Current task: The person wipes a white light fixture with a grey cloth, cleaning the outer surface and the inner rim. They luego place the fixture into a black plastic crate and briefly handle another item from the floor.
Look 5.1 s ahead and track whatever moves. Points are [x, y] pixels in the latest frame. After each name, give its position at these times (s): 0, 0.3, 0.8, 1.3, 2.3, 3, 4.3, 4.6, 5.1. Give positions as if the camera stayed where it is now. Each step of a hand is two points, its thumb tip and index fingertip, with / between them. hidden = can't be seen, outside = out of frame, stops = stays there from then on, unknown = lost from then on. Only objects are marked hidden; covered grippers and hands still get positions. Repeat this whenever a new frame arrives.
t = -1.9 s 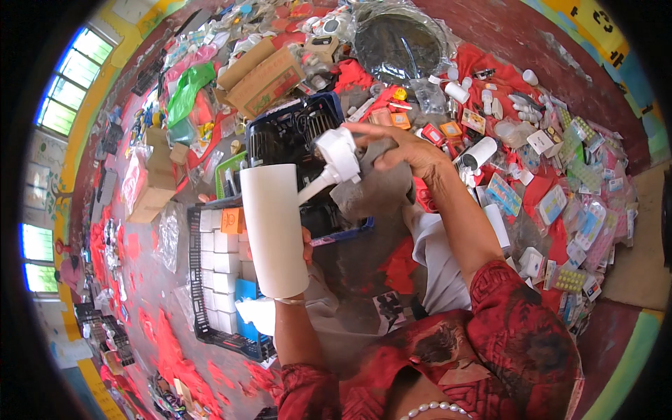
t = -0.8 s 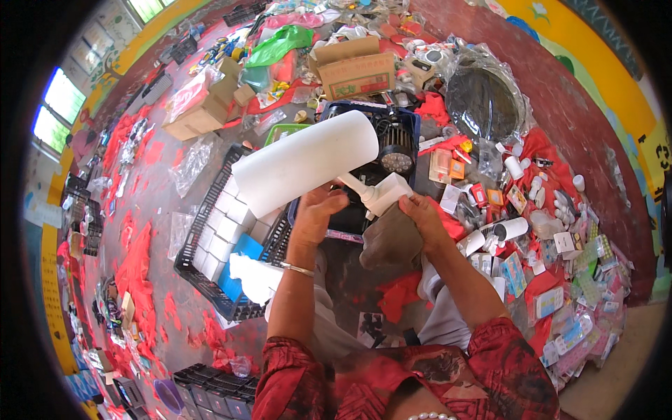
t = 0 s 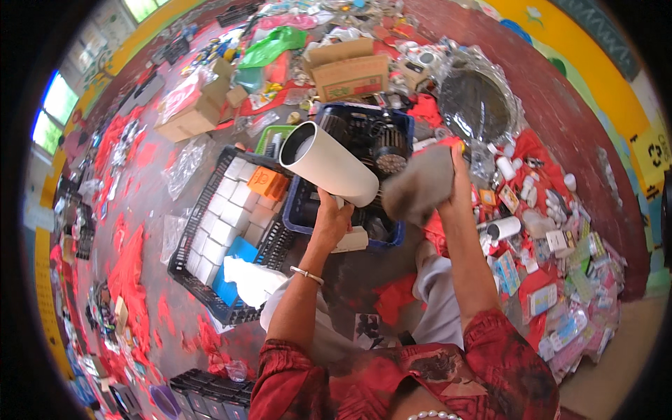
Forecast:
white cylindrical track light: [330, 165] [349, 162] [357, 188] [347, 203] [339, 175] [353, 185] [368, 176] [376, 173] [387, 173]
grey cloth: [419, 186] [370, 179] [446, 182] [387, 172] [388, 207] [405, 206] [418, 221] [422, 217] [436, 201]
left hand: [349, 207]/[333, 182] [377, 226]/[374, 203] [346, 219]/[366, 222] [341, 208]/[362, 219] [324, 230]/[340, 231] [340, 202]/[361, 220] [357, 201]/[344, 176] [357, 201]/[360, 177] [372, 225]/[390, 207]
right hand: [450, 148]/[434, 148] [361, 200]/[366, 169] [468, 155]/[454, 147] [379, 168]/[386, 146] [389, 223]/[372, 191] [430, 177]/[395, 166] [420, 179]/[414, 184] [427, 173]/[419, 180] [435, 164]/[435, 161]

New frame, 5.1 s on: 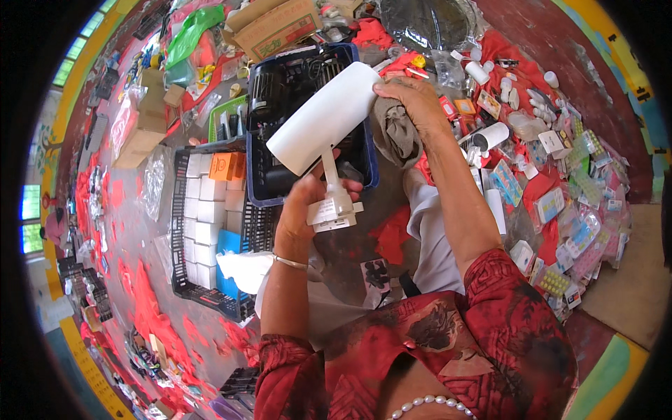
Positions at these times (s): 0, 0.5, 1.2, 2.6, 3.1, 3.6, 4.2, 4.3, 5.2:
white cylindrical track light: [323, 118] [271, 120] [265, 130] [301, 140] [319, 132] [326, 154] [362, 110] [364, 117] [292, 182]
grey cloth: [396, 130] [368, 124] [340, 144] [378, 93] [364, 145] [348, 187] [377, 167] [385, 166] [316, 90]
left hand: [320, 185]/[343, 153] [341, 193]/[308, 139] [270, 205]/[292, 145] [350, 221]/[344, 189] [298, 186]/[297, 173] [266, 174]/[258, 164] [316, 205]/[241, 147] [333, 201]/[267, 121] [259, 189]/[248, 152]
right hand: [379, 88]/[381, 85] [347, 99]/[363, 86] [356, 104]/[343, 107] [378, 84]/[392, 76] [369, 96]/[343, 112] [355, 134]/[309, 147] [394, 110]/[352, 107] [393, 117]/[352, 114] [323, 108]/[330, 96]

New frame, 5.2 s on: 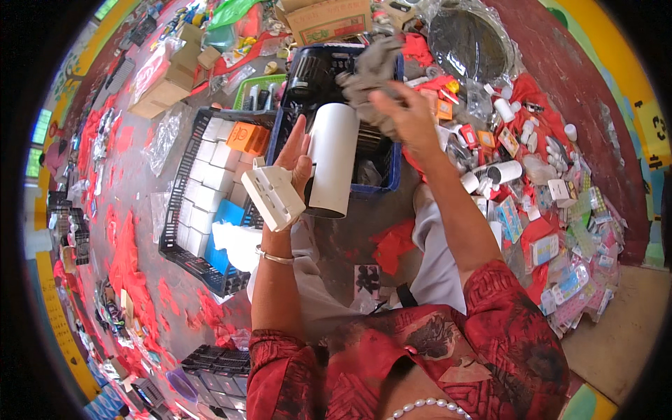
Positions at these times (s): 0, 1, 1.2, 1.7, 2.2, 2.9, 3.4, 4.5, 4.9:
white cylindrical track light: [332, 160] [343, 177] [353, 151] [346, 185] [310, 144] [260, 139] [297, 154] [304, 89] [340, 72]
grey cloth: [372, 82] [341, 122] [377, 95] [340, 177] [404, 112] [393, 123] [326, 207] [454, 139] [450, 140]
left hand: [301, 156]/[292, 120] [344, 177]/[352, 150] [346, 183]/[350, 151] [335, 185]/[327, 140] [264, 151]/[241, 127] [244, 157]/[254, 137] [259, 163]/[270, 149] [279, 67]/[281, 66] [331, 83]/[322, 69]
right hand: [377, 100]/[381, 92] [350, 133]/[359, 120] [379, 106]/[390, 102] [357, 169]/[355, 162] [420, 95]/[414, 89] [403, 104]/[387, 103] [324, 192]/[311, 187] [469, 120]/[454, 116] [457, 125]/[443, 121]

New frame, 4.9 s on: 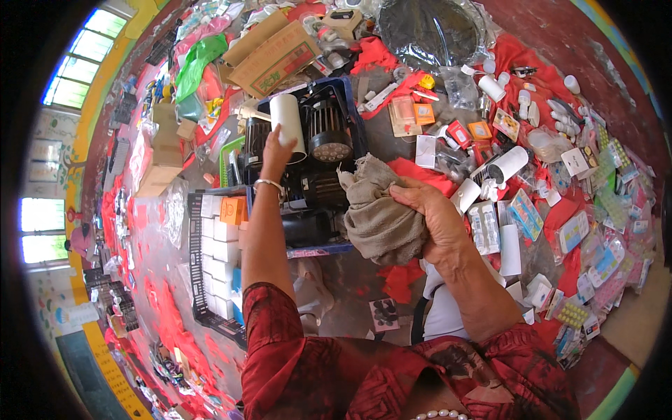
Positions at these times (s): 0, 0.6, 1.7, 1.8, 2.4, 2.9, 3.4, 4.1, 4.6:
grey cloth: [381, 212] [330, 223] [254, 109] [266, 109] [271, 114] [297, 185] [291, 254] [329, 230] [294, 268]
left hand: [281, 141]/[269, 129] [298, 222]/[295, 201] [293, 272]/[302, 264] [291, 274]/[300, 267] [303, 278]/[313, 274] [310, 276]/[319, 270] [258, 245]/[284, 223] [312, 259]/[308, 236] [264, 245]/[277, 225]
right hand: [385, 190]/[371, 187] [326, 217]/[320, 213] [266, 111]/[257, 105] [278, 123]/[272, 120] [278, 111]/[272, 110] [291, 181]/[285, 178] [288, 276]/[287, 245] [342, 193]/[340, 190] [267, 268]/[275, 221]

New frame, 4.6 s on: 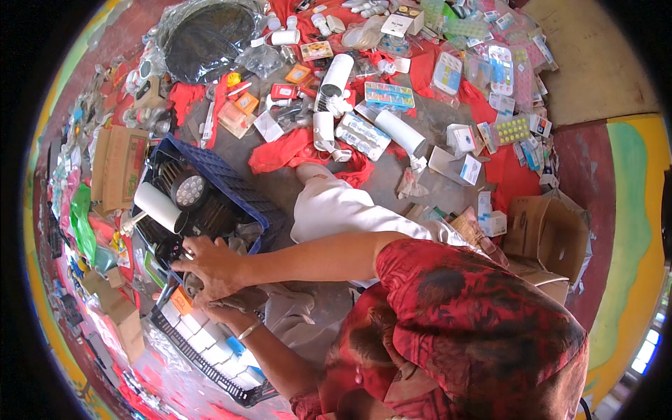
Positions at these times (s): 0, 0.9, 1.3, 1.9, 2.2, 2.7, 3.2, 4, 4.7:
grey cloth: [226, 289] [439, 177] [418, 137] [408, 153] [401, 158] [410, 170] [444, 137] [466, 134] [521, 155]
white cylindrical track light: [400, 132] [400, 132] [394, 125] [392, 145] [387, 148] [387, 160] [422, 112] [454, 86] [514, 113]
crumpled clear and red plastic wrapper: [411, 184] [411, 184] [411, 184] [411, 184] [411, 184] [374, 211] [354, 162] [283, 135] [405, 185]
left hand: [195, 291]/[196, 271] [236, 237]/[244, 232] [250, 239]/[256, 238] [261, 240]/[267, 241] [266, 243]/[271, 242] [272, 243]/[278, 245] [265, 242]/[272, 239] [301, 124]/[288, 110] [415, 128]/[378, 88]
right hand: [200, 302]/[179, 265] [432, 155]/[431, 157] [406, 139]/[411, 127] [389, 149]/[396, 149] [385, 151]/[390, 152] [396, 155]/[398, 158] [415, 110]/[410, 111] [466, 89]/[451, 83] [531, 121]/[505, 94]

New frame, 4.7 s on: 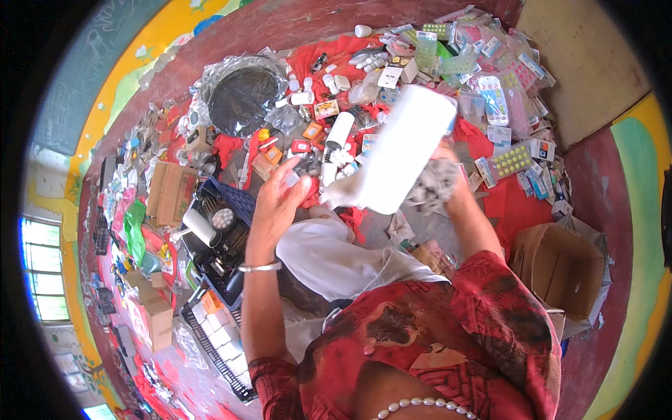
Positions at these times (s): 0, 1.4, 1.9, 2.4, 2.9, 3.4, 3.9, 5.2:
grey cloth: [432, 184] [199, 256] [209, 237] [237, 279] [217, 257] [229, 234] [227, 208] [160, 244]
white cylindrical track light: [405, 149] [239, 289] [229, 275] [228, 281] [231, 271] [219, 271] [216, 273] [211, 276]
left hand: [305, 180]/[294, 158] [227, 290]/[234, 280] [224, 281]/[228, 265] [221, 284]/[233, 266] [219, 278]/[230, 259] [211, 284]/[219, 262] [208, 282]/[219, 258] [206, 283]/[212, 260]
right hand: [432, 150]/[411, 134] [205, 269]/[197, 256] [208, 236]/[203, 226] [237, 268]/[230, 268] [222, 256]/[216, 250] [224, 213]/[215, 219] [214, 184]/[218, 188] [117, 235]/[129, 232]

